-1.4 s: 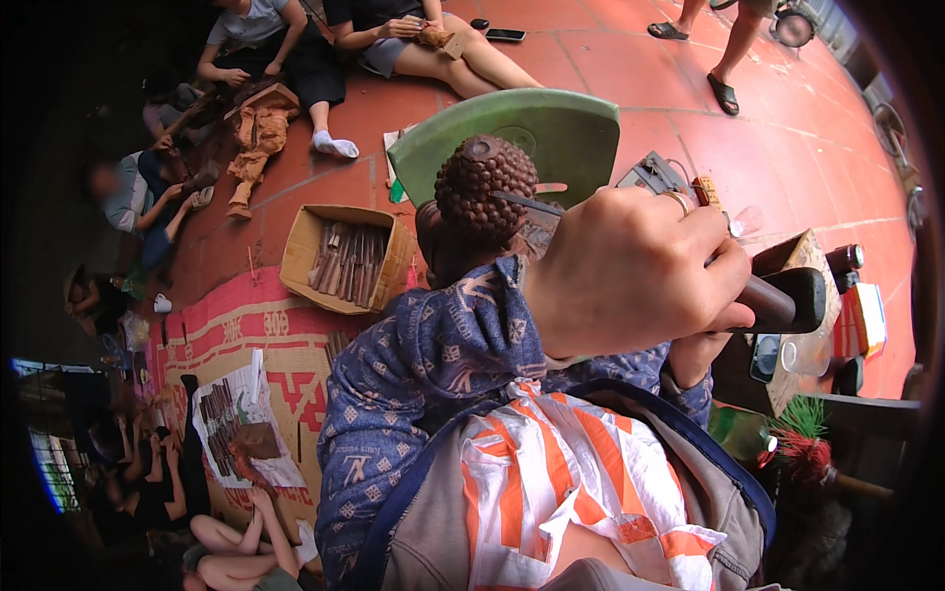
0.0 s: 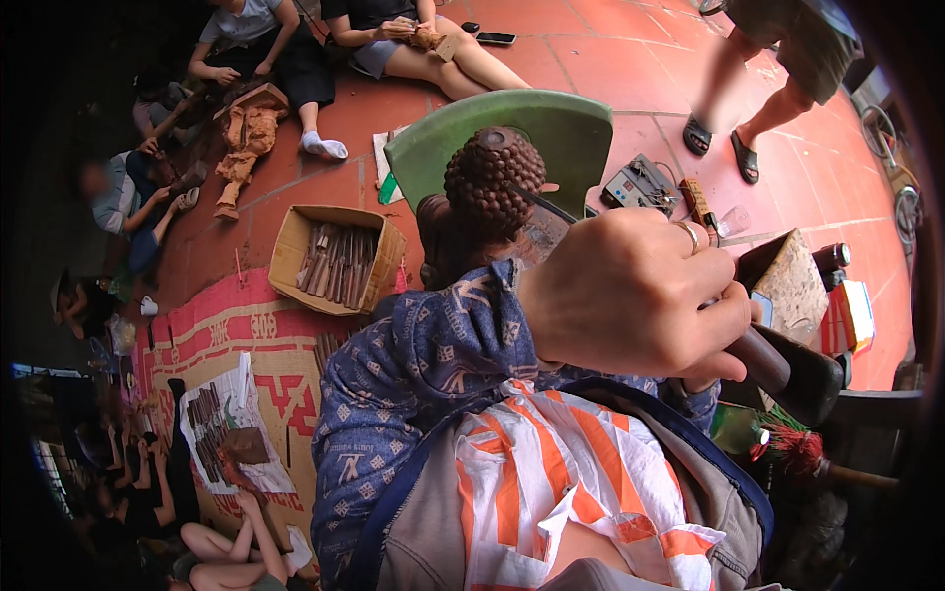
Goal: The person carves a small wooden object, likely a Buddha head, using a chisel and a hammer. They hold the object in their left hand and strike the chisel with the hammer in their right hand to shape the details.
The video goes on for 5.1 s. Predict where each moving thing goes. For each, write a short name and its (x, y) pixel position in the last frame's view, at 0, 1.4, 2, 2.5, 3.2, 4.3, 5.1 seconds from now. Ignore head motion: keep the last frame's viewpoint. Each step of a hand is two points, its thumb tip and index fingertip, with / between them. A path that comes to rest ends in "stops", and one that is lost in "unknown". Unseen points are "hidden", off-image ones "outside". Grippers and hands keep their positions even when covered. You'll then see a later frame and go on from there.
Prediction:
wooden-handled chisel: (753, 352) (668, 438) (696, 370) (698, 374) (705, 381) (719, 386) (721, 373)
dark flat wooden mallet: (797, 375) (743, 430) (749, 392) (747, 400) (751, 392) (755, 395) (765, 400)
left hand: (712, 359)/(715, 303) (630, 411)/(655, 360) (653, 356)/(666, 318) (656, 353)/(671, 320) (656, 357)/(676, 322) (673, 367)/(680, 325) (683, 366)/(682, 311)
right hand: (708, 311)/(713, 307) (723, 336)/(744, 343) (690, 305)/(710, 310) (694, 311)/(711, 315) (693, 305)/(711, 311) (687, 298)/(706, 304) (696, 322)/(715, 309)

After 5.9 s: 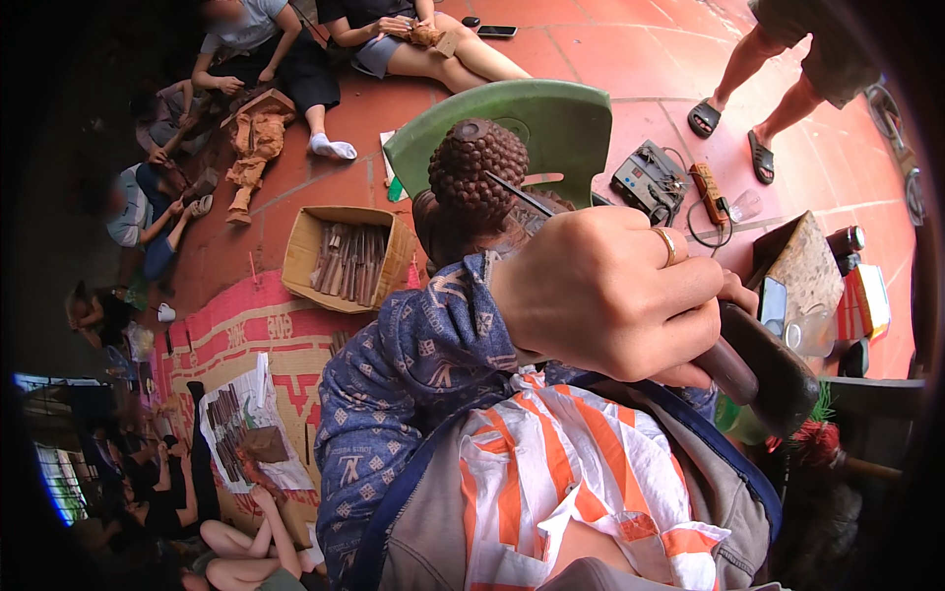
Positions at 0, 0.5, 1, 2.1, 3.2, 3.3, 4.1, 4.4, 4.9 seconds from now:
wooden-handled chisel: (723, 366) (717, 360) (548, 356) (380, 196) (389, 239) (389, 239) (694, 423) (704, 443) (753, 403)
dark flat wooden mallet: (771, 365) (764, 343) (613, 257) (604, 265) (614, 339) (614, 339) (604, 269) (646, 247) (762, 255)
dark wooden Buddha statue: (481, 216) (481, 216) (481, 216) (505, 246) (507, 254) (507, 255) (504, 236) stops
left hand: (679, 356)/(690, 303) (668, 359)/(673, 310) (520, 365)/(539, 325) (389, 220)/(417, 192) (425, 263)/(418, 217) (423, 262)/(417, 217) (658, 420)/(696, 401) (661, 413)/(699, 381) (694, 395)/(708, 349)
right hand: (694, 284)/(715, 292) (683, 278)/(704, 283) (610, 305)/(626, 274) (599, 306)/(628, 256) (538, 317)/(530, 248) (539, 317)/(531, 246) (602, 317)/(623, 273) (637, 302)/(642, 272) (702, 325)/(704, 288)

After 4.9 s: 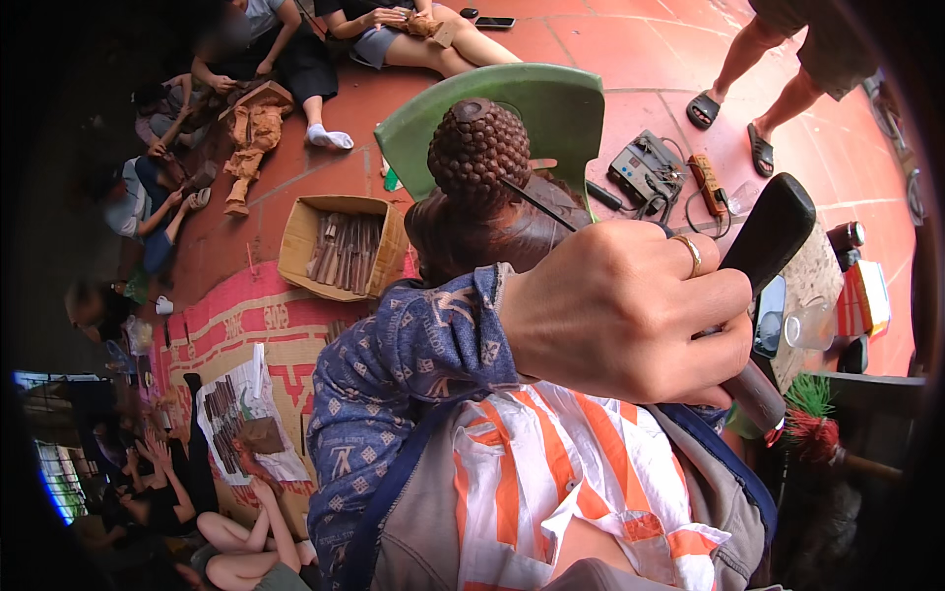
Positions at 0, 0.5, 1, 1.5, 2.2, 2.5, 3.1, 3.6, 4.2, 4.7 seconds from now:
wooden-handled chisel: (750, 390) (774, 417) (663, 463) (631, 484) (737, 433) (765, 359) (778, 325) (805, 329) (815, 322) (780, 401)
dark flat wooden mallet: (762, 244) (771, 248) (753, 265) (747, 455) (779, 418) (808, 384) (824, 361) (852, 363) (863, 347) (832, 369)
left hand: (687, 381)/(701, 329) (705, 386)/(721, 339) (646, 454)/(633, 381) (610, 469)/(595, 387) (684, 410)/(703, 364) (716, 367)/(722, 300) (731, 336)/(724, 279) (751, 348)/(736, 278) (758, 338)/(751, 267) (716, 365)/(734, 321)
right hand: (699, 313)/(701, 276) (694, 310)/(702, 280) (687, 314)/(696, 286) (740, 354)/(778, 375) (736, 319)/(758, 333) (733, 304)/(746, 305) (729, 321)/(743, 288) (738, 311)/(755, 276) (757, 290)/(778, 277) (751, 274)/(775, 283)

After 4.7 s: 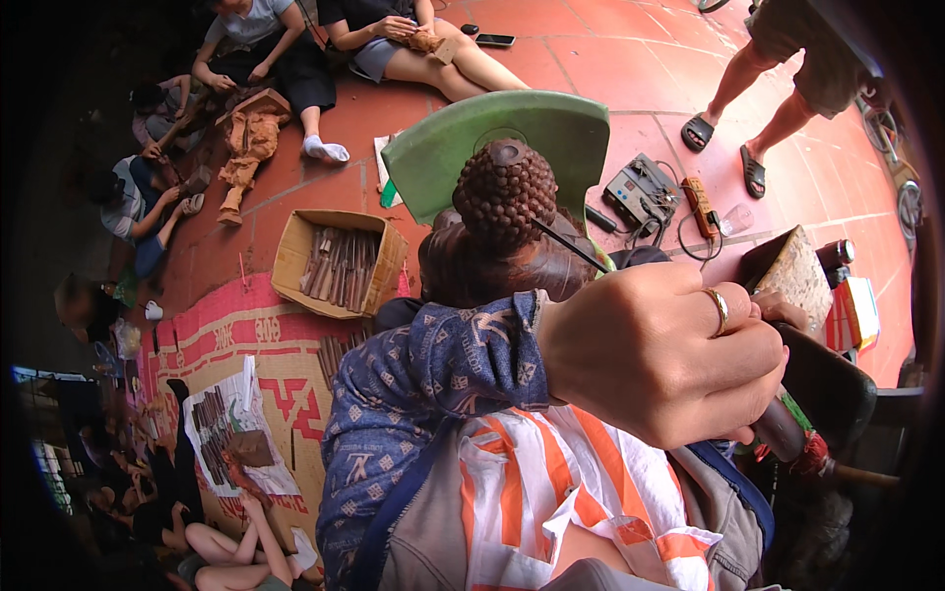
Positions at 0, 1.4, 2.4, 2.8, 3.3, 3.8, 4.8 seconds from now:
wooden-handled chisel: (774, 426) (805, 389) (549, 206) (809, 275) (776, 282) (797, 256) (797, 191)
dark flat wooden mallet: (821, 387) (851, 395) (876, 255) (872, 285) (805, 267) (813, 274) (819, 221)
left hand: (716, 394)/(734, 355) (755, 404)/(752, 328) (852, 287)/(795, 191) (768, 297)/(758, 243) (724, 288)/(743, 248) (760, 278)/(736, 233) (774, 225)/(736, 190)
right hand: (745, 301)/(768, 308) (764, 303)/(799, 287) (818, 258)/(841, 253) (799, 268)/(816, 263) (717, 287)/(737, 253) (714, 283)/(741, 242) (754, 242)/(769, 234)

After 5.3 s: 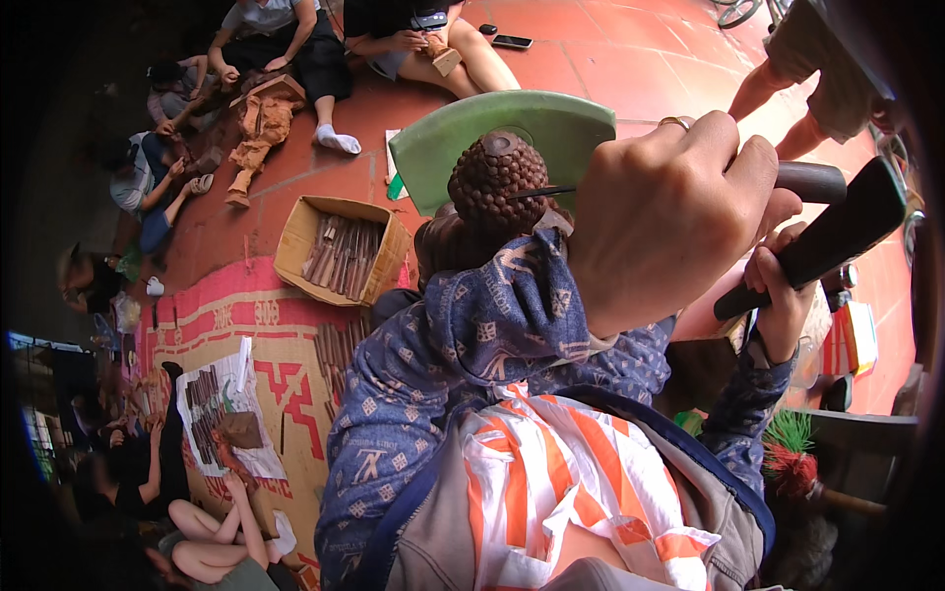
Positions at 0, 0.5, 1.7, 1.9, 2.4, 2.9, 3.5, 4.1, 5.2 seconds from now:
wooden-handled chisel: (800, 180) (832, 234) (806, 84) (800, 172) (761, 353) (769, 362) (772, 341) (786, 330) (823, 349)
dark flat wooden mallet: (827, 239) (872, 231) (875, 188) (870, 192) (835, 317) (833, 370) (820, 349) (824, 335) (875, 354)
left hand: (771, 214)/(738, 176) (779, 248)/(772, 190) (798, 145)/(749, 94) (749, 186)/(739, 161) (718, 349)/(753, 298) (722, 370)/(748, 297) (730, 351)/(756, 280) (742, 335)/(751, 272) (781, 370)/(767, 270)
right hand: (759, 249)/(773, 242) (773, 257)/(782, 233) (813, 195)/(821, 183) (811, 207)/(819, 189) (744, 288)/(767, 291) (744, 307)/(763, 313) (728, 316)/(741, 294) (724, 297)/(750, 275) (781, 281)/(799, 254)

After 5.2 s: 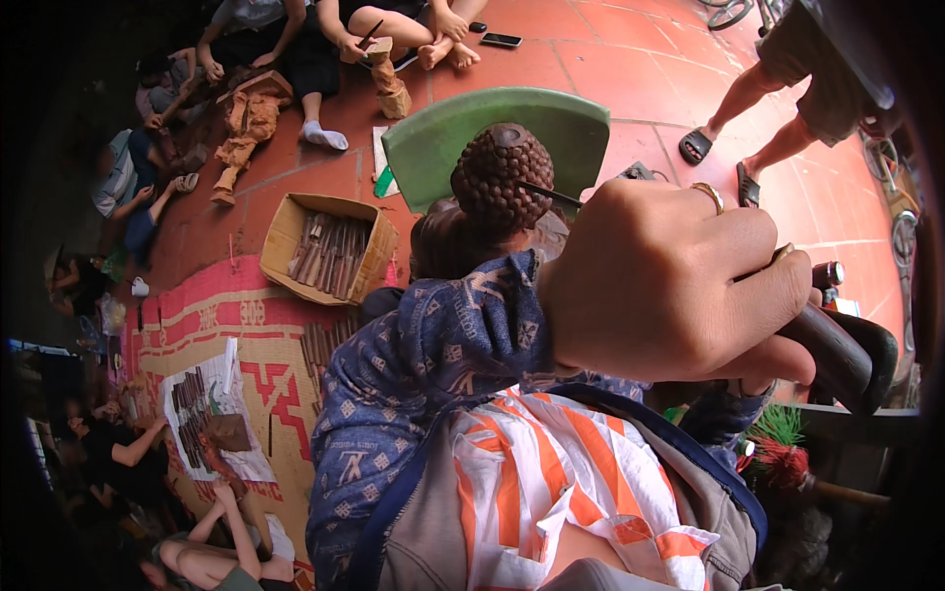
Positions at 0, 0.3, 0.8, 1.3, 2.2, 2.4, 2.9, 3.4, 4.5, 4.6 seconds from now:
wooden-handled chisel: (824, 346) (835, 306) (773, 396) (717, 394) (682, 388) (690, 408) (671, 373) (699, 390) (692, 410) (692, 409)
dark flat wooden mallet: (868, 352) (875, 357) (810, 405) (739, 392) (711, 387) (711, 381) (699, 390) (711, 398) stops
left hand: (783, 367)/(770, 269) (792, 332)/(777, 241) (723, 400)/(718, 340) (671, 375)/(697, 338) (642, 384)/(661, 333) (649, 395)/(669, 342) (633, 372)/(650, 326) (660, 389)/(679, 332) (656, 402)/(676, 343) (657, 402)/(676, 342)
right hand: (775, 281)/(792, 255) (773, 285)/(794, 265) (731, 321)/(752, 298) (669, 327)/(692, 323) (651, 312)/(673, 321) (651, 312)/(675, 319) (647, 314)/(672, 322) (655, 321)/(679, 328) (669, 317)/(695, 331) (669, 317)/(696, 332)

